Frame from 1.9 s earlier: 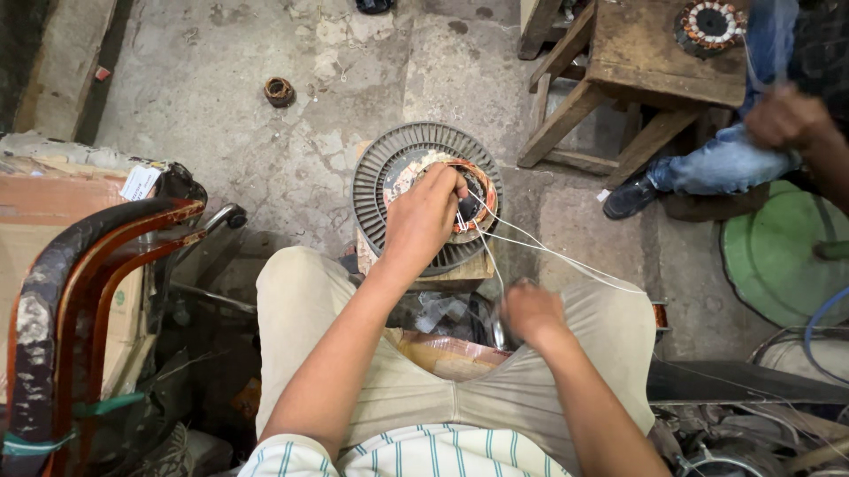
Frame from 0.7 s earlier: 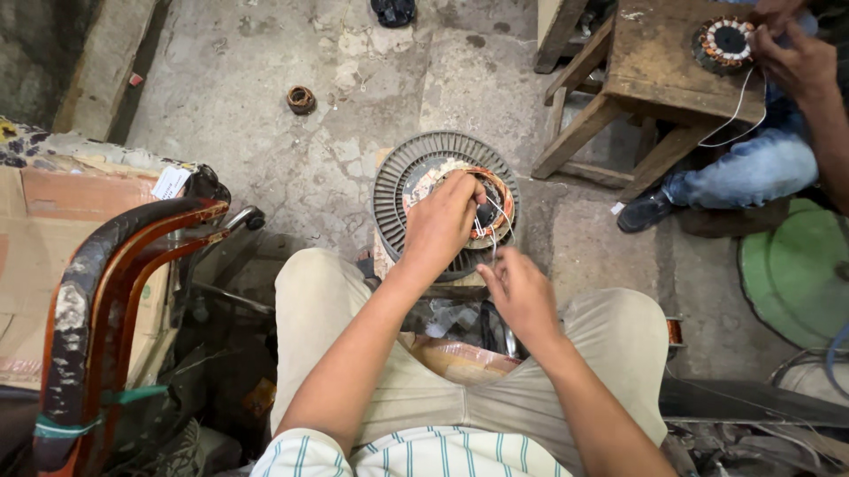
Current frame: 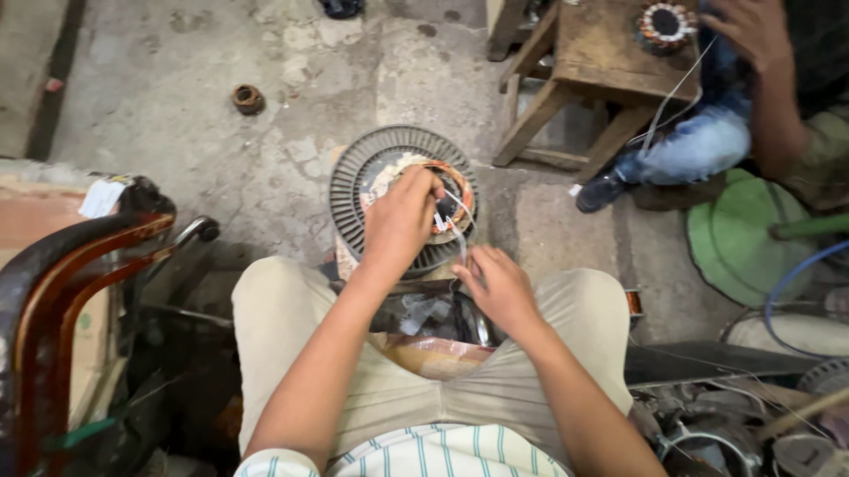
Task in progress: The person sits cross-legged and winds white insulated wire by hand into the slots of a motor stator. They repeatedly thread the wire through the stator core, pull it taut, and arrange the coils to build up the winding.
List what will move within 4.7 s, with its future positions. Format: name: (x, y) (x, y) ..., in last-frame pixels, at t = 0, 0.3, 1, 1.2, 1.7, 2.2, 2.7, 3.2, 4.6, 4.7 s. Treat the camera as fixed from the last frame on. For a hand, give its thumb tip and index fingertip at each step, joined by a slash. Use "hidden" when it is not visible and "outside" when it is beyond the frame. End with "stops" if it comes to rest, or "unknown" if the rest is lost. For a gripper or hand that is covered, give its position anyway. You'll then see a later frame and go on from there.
right hand: (456, 270)/(468, 260) (447, 263)/(463, 245) (454, 254)/(465, 245) (459, 250)/(467, 239) (455, 247)/(461, 245) (447, 235)/(456, 235) (456, 302)/(472, 289) (453, 243)/(461, 242) (473, 255)/(485, 250) (471, 256)/(481, 249)

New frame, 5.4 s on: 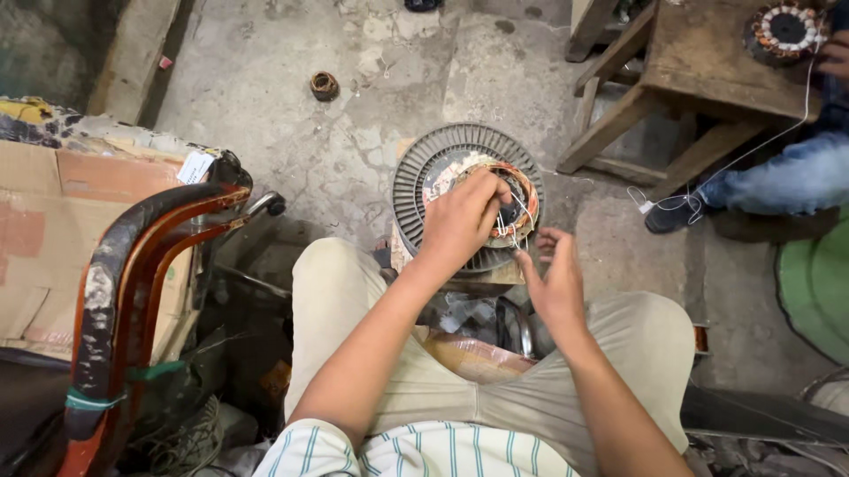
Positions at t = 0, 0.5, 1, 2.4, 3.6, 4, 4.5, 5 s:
white insulated wire: (519, 232) (524, 242) (514, 236) (516, 255) (531, 248) (518, 243) (521, 244) (525, 245)
left hand: (498, 197)/(500, 195) (503, 197)/(503, 195) (501, 199)/(502, 197) (529, 216)/(522, 209) (515, 242)/(514, 229) (514, 241)/(516, 227) (518, 240)/(514, 227) (517, 246)/(509, 229)
right hand: (519, 253)/(541, 237) (551, 311)/(558, 280) (509, 270)/(509, 270) (547, 302)/(541, 315) (525, 257)/(552, 237) (521, 255)/(532, 248) (527, 256)/(534, 260) (573, 260)/(567, 277)

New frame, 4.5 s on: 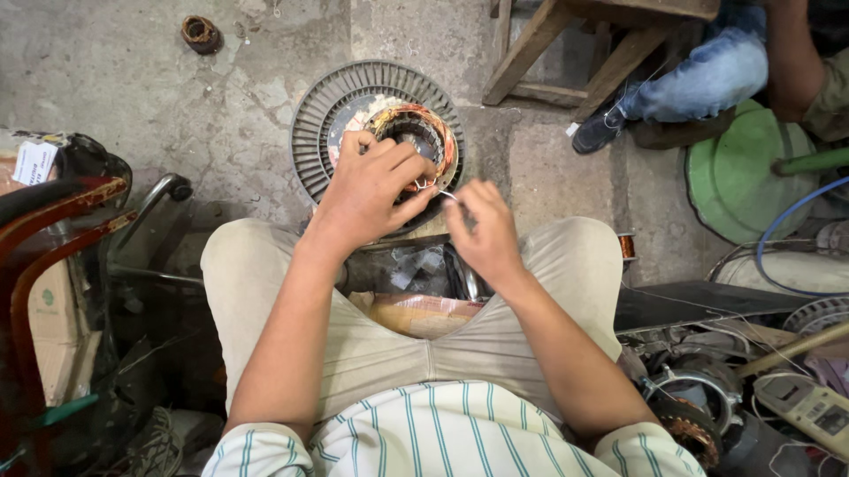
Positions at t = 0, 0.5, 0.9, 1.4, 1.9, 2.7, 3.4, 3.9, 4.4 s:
copper-wound motor stator: (410, 148) (410, 148) (410, 145) (402, 146) (399, 147) (390, 141) stops
white insulated wire: (443, 192) (444, 194) (446, 187) (442, 166) (441, 153) (620, 228) (481, 206) stops
left hand: (434, 190)/(427, 176) (434, 196)/(422, 179) (437, 197)/(429, 173) (435, 197)/(418, 186) (433, 180)/(415, 177) (425, 150)/(410, 151) stops
right hand: (451, 204)/(459, 208) (494, 203)/(491, 222) (497, 169)/(497, 190) (487, 60)/(485, 100) (494, 65)/(489, 97) outside (488, 232)/(494, 222) (520, 256)/(523, 251) (685, 334)/(667, 295)

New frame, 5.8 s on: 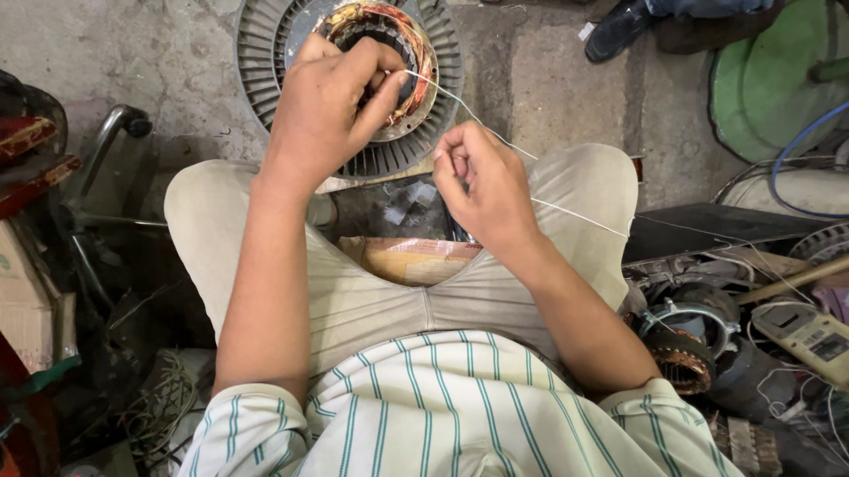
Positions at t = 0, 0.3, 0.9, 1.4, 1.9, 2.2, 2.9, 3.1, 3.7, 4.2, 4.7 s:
copper-wound motor stator: (375, 62) (373, 59) (366, 65) stops
white insulated wire: (484, 127) (473, 115) (429, 84) (431, 85) (432, 85) (427, 84) (432, 89) (444, 101) (486, 160) (506, 181) (511, 185)
left hand: (397, 80)/(390, 79) (396, 77)/(389, 76) (401, 80)/(389, 75) (397, 79)/(385, 74) (400, 79)/(388, 73) (401, 81)/(389, 76) (402, 81)/(388, 75) (396, 79)/(384, 73) (372, 67)/(364, 66) stops
right hand: (437, 155)/(445, 156) (431, 158)/(440, 157) (433, 140)/(440, 126) (436, 155)/(441, 141) (442, 158)/(442, 145) (440, 152)/(440, 136) (429, 123)/(438, 123) (411, 135)/(420, 129) (411, 134)/(426, 119) (398, 129)/(404, 74) (390, 103)/(396, 90)

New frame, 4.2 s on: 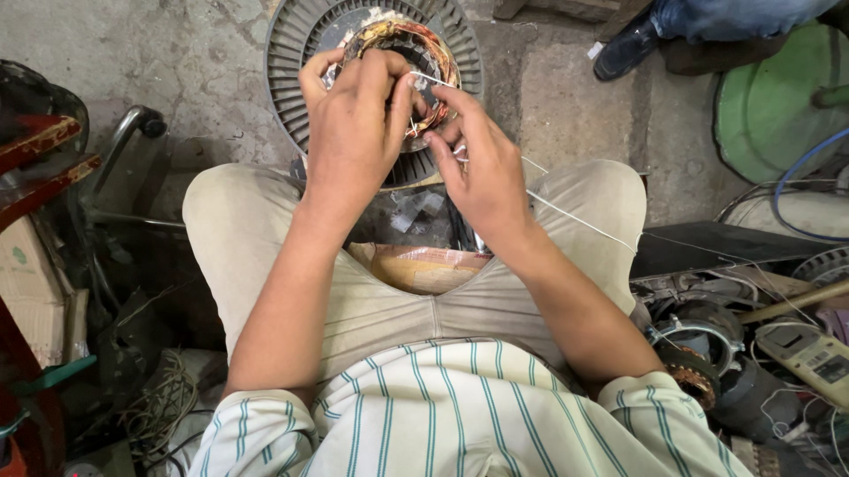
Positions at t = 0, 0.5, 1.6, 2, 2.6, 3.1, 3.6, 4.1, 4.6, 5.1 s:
white insulated wire: (533, 193) (539, 198) (451, 146) (473, 140) (459, 133) (445, 137) (452, 141) (434, 133) (457, 156) (442, 134)
right hand: (430, 140)/(440, 88) (426, 115)/(433, 103) (555, 148)/(537, 158) (475, 224)/(475, 207) (444, 221)/(447, 222) (450, 185)/(468, 189) (489, 180)/(492, 168) (437, 154)/(450, 148) (495, 203)/(498, 191) (438, 161)/(453, 150)

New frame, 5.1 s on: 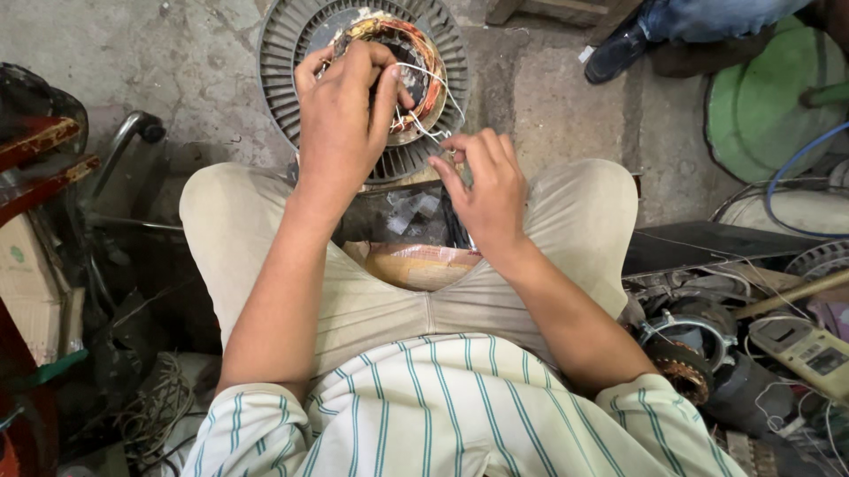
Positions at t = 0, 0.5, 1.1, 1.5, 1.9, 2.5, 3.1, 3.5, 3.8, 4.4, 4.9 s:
white insulated wire: (435, 133) (436, 144) (425, 130) (423, 154) (423, 136) (440, 168) (437, 158) (438, 157) (437, 156) (440, 155) (434, 146)
left hand: (394, 69)/(391, 71) (394, 69)/(391, 71) (389, 71)/(386, 74) (395, 75)/(390, 77) (398, 74)/(395, 77) (434, 113)/(431, 107) (417, 143)/(435, 97) (416, 130)/(430, 103) (421, 133)/(434, 103) (428, 136)/(428, 100) (432, 152)/(429, 108)
right hand: (432, 160)/(446, 148) (484, 217)/(486, 214) (427, 155)/(446, 140) (442, 214)/(450, 215) (448, 166)/(466, 145) (457, 201)/(470, 205) (481, 219)/(490, 233) (479, 224)/(490, 236) (485, 216)/(484, 231) (484, 222)/(487, 233) (448, 187)/(460, 197)

